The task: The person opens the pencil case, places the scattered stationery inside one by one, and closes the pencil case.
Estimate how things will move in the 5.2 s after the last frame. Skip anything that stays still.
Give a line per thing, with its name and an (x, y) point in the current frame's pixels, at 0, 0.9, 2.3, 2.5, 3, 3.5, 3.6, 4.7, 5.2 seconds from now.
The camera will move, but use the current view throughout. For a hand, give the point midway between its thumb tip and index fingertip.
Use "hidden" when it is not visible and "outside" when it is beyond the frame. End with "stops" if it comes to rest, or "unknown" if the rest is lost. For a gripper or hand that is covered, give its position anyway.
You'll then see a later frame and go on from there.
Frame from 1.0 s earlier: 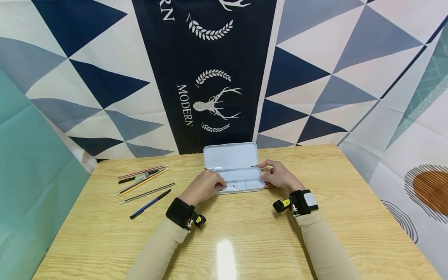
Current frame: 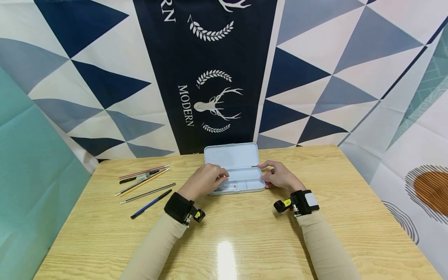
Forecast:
left hand: (235, 178) (221, 185) (189, 195) (184, 196) (177, 198) (177, 199) (176, 198) (162, 202) (159, 206)

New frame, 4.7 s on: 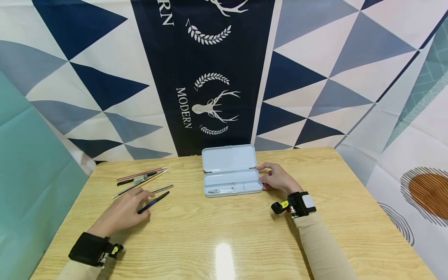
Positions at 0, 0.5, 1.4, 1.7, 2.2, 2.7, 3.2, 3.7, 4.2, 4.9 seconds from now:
blue pen with black cap: (150, 205) (150, 205) (150, 204) (150, 205) (151, 203) (151, 196) (153, 188) (157, 187) (161, 187) (172, 183)
left hand: (159, 204) (157, 208) (155, 209) (155, 209) (155, 207) (154, 200) (156, 190) (159, 189) (163, 188) (177, 185)

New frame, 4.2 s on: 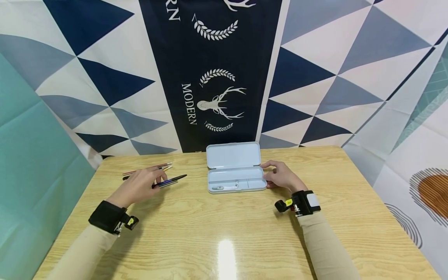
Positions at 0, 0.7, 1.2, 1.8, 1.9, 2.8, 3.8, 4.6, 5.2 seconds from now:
blue pen with black cap: (165, 183) (177, 180) (185, 177) (194, 177) (196, 176) (206, 176) (210, 174) (220, 174) (227, 173)
left hand: (168, 184) (181, 181) (191, 179) (200, 177) (201, 177) (211, 176) (214, 175) (225, 174) (231, 173)

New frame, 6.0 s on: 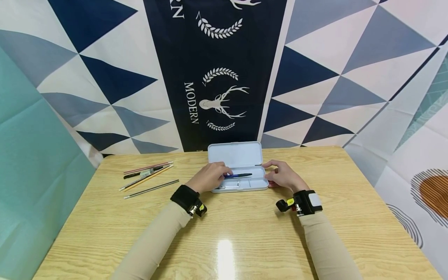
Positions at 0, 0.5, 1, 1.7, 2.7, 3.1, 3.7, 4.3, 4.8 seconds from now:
left hand: (235, 176) (236, 176) (236, 177) (236, 178) (237, 170) (235, 170) (228, 172) (218, 173) (207, 174)

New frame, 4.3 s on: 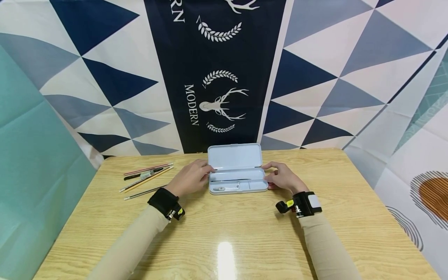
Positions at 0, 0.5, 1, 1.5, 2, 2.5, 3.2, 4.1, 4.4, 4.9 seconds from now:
left hand: (218, 174) (207, 176) (196, 178) (183, 180) (169, 186) (157, 190) stops

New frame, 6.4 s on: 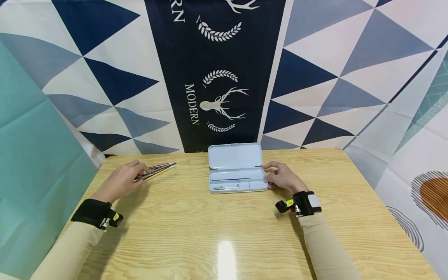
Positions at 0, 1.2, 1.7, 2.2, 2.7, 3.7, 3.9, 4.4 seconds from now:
dark gray pencil: (147, 175) (162, 173) (170, 172) (180, 170) (192, 168) (219, 169) (223, 170) (231, 168)
left hand: (153, 176) (167, 175) (176, 173) (185, 170) (195, 168) (221, 169) (225, 170) (235, 169)

